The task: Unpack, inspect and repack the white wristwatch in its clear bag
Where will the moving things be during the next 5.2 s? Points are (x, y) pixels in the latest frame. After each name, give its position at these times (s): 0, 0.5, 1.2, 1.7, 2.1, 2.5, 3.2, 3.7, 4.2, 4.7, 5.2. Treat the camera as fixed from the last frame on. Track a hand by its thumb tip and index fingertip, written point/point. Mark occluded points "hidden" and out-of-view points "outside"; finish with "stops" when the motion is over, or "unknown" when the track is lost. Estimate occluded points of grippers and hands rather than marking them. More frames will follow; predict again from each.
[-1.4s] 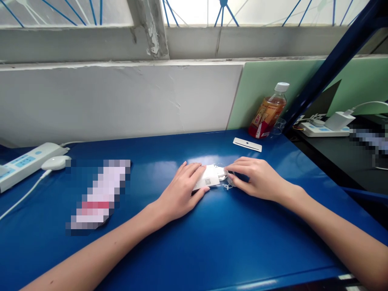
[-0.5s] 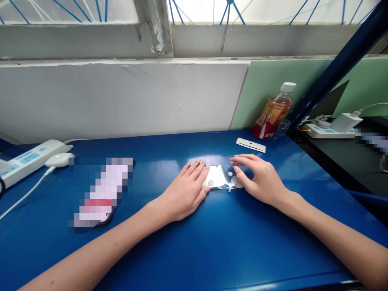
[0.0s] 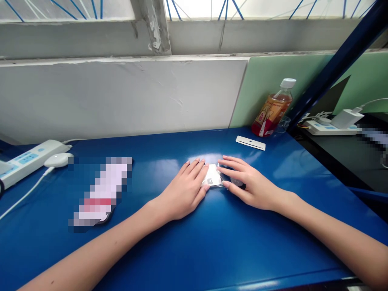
white wristwatch: hidden hidden hidden (220, 163) (223, 177) (218, 177) (214, 174) (214, 173) (214, 174) (214, 174) (213, 169)
clear plastic bag with white card: (212, 176) (212, 177) (213, 177) (215, 164) (223, 185) (221, 187) (215, 180) (215, 180) (215, 180) (215, 179) (211, 172)
left hand: (209, 187)/(209, 167) (209, 187)/(211, 168) (211, 188)/(217, 169) (197, 176)/(204, 156) (211, 194)/(208, 157) (214, 206)/(213, 168) (211, 200)/(205, 160) (210, 199)/(205, 161) (211, 198)/(206, 162) (211, 198)/(207, 162) (202, 182)/(205, 165)
right hand: (226, 183)/(215, 172) (221, 191)/(215, 172) (232, 170)/(218, 164) (238, 160)/(233, 159) (229, 163)/(227, 166) (227, 172)/(222, 162) (224, 194)/(218, 159) (226, 198)/(217, 160) (225, 198)/(219, 159) (225, 192)/(218, 158) (225, 179)/(221, 167)

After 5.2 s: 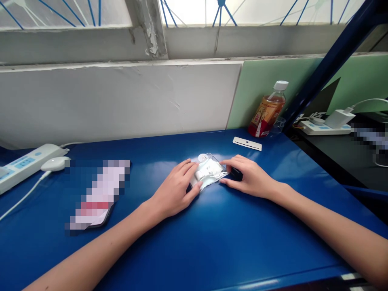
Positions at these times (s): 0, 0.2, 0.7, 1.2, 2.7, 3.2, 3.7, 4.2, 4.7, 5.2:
left hand: (200, 183)/(202, 166) (203, 189)/(207, 169) (207, 192)/(198, 164) (203, 193)/(196, 163) (199, 182)/(193, 153) (203, 194)/(199, 170) (203, 194)/(201, 166) stops
right hand: (223, 180)/(218, 168) (223, 182)/(217, 168) (223, 186)/(215, 160) (226, 187)/(217, 157) (228, 167)/(223, 162) (225, 183)/(214, 167) (224, 197)/(213, 165) (223, 197)/(212, 164) unknown

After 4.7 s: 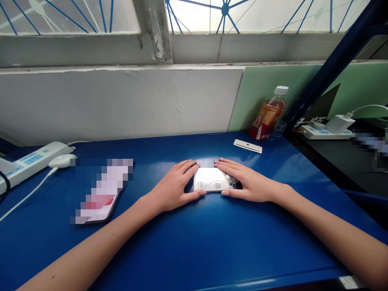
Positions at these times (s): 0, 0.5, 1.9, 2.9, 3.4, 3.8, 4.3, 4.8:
white wristwatch: hidden hidden hidden hidden hidden (226, 172) (227, 173) (235, 163)
clear plastic bag with white card: (213, 179) (213, 179) (212, 180) (208, 179) (207, 178) (205, 176) stops
left hand: (205, 193)/(202, 166) (205, 193)/(201, 166) (205, 195)/(203, 167) (199, 190)/(198, 167) (203, 191)/(203, 167) (200, 186)/(199, 168) stops

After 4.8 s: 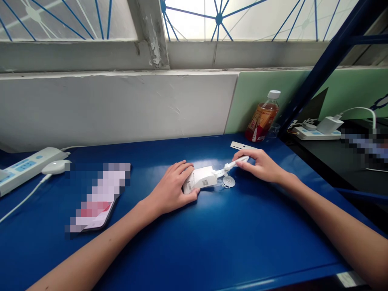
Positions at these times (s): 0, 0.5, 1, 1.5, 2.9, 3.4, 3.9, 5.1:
white wristwatch: (232, 165) (250, 158) (223, 161) (210, 165) (212, 166) (214, 165) (215, 167) (216, 162)
left hand: (197, 191)/(196, 173) (199, 192)/(197, 166) (230, 191)/(234, 189) (216, 167)/(227, 183) (217, 170)/(232, 181) (218, 169)/(233, 182) (219, 170)/(237, 184) (220, 168)/(232, 174)
right hand: (236, 163)/(235, 164) (257, 138)/(248, 144) (219, 142)/(211, 153) (204, 144)/(188, 144) (211, 136)/(189, 148) (214, 133)/(189, 146) (214, 135)/(190, 144) (211, 139)/(195, 138)

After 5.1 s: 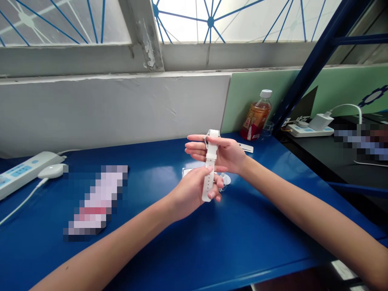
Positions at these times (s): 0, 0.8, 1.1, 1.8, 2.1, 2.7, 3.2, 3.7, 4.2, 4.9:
white wristwatch: (211, 160) (210, 159) (211, 159) (211, 147) (209, 151) (209, 158) (209, 157) (200, 148) (221, 169) (220, 168)
clear plastic bag with white card: (199, 175) (199, 175) (199, 175) (199, 175) (199, 175) (199, 175) (199, 175) (199, 175) (211, 181) (203, 178)
left hand: (214, 166)/(226, 172) (221, 169)/(231, 178) (222, 170)/(230, 179) (210, 160)/(223, 164) (213, 161)/(217, 157) (218, 167)/(225, 176) (212, 166)/(223, 175) (205, 161)/(208, 163) (213, 184)/(215, 163) (202, 185)/(203, 169)
right hand: (205, 139)/(190, 138) (205, 137)/(188, 140) (205, 138)/(187, 141) (219, 128)/(202, 128) (210, 132)/(214, 140) (217, 120)/(191, 139) (219, 119)/(192, 143) (218, 150)/(210, 144) (225, 166)/(223, 166) (224, 166)/(222, 165)

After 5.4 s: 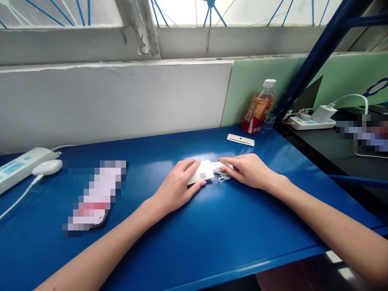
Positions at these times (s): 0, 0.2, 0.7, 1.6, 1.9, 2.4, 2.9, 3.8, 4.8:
left hand: (204, 181)/(205, 164) (205, 181)/(204, 164) (204, 182)/(206, 163) (205, 182)/(204, 164) (205, 182)/(205, 164) (206, 185)/(206, 166) (208, 188)/(207, 165) (205, 185)/(206, 167) (204, 184)/(211, 165)
right hand: (222, 168)/(218, 163) (226, 170)/(220, 159) (221, 173)/(214, 169) (225, 167)/(221, 171) (221, 175)/(215, 174) (218, 183)/(212, 176) (220, 173)/(211, 165) (214, 209)/(210, 169) (224, 168)/(213, 164)

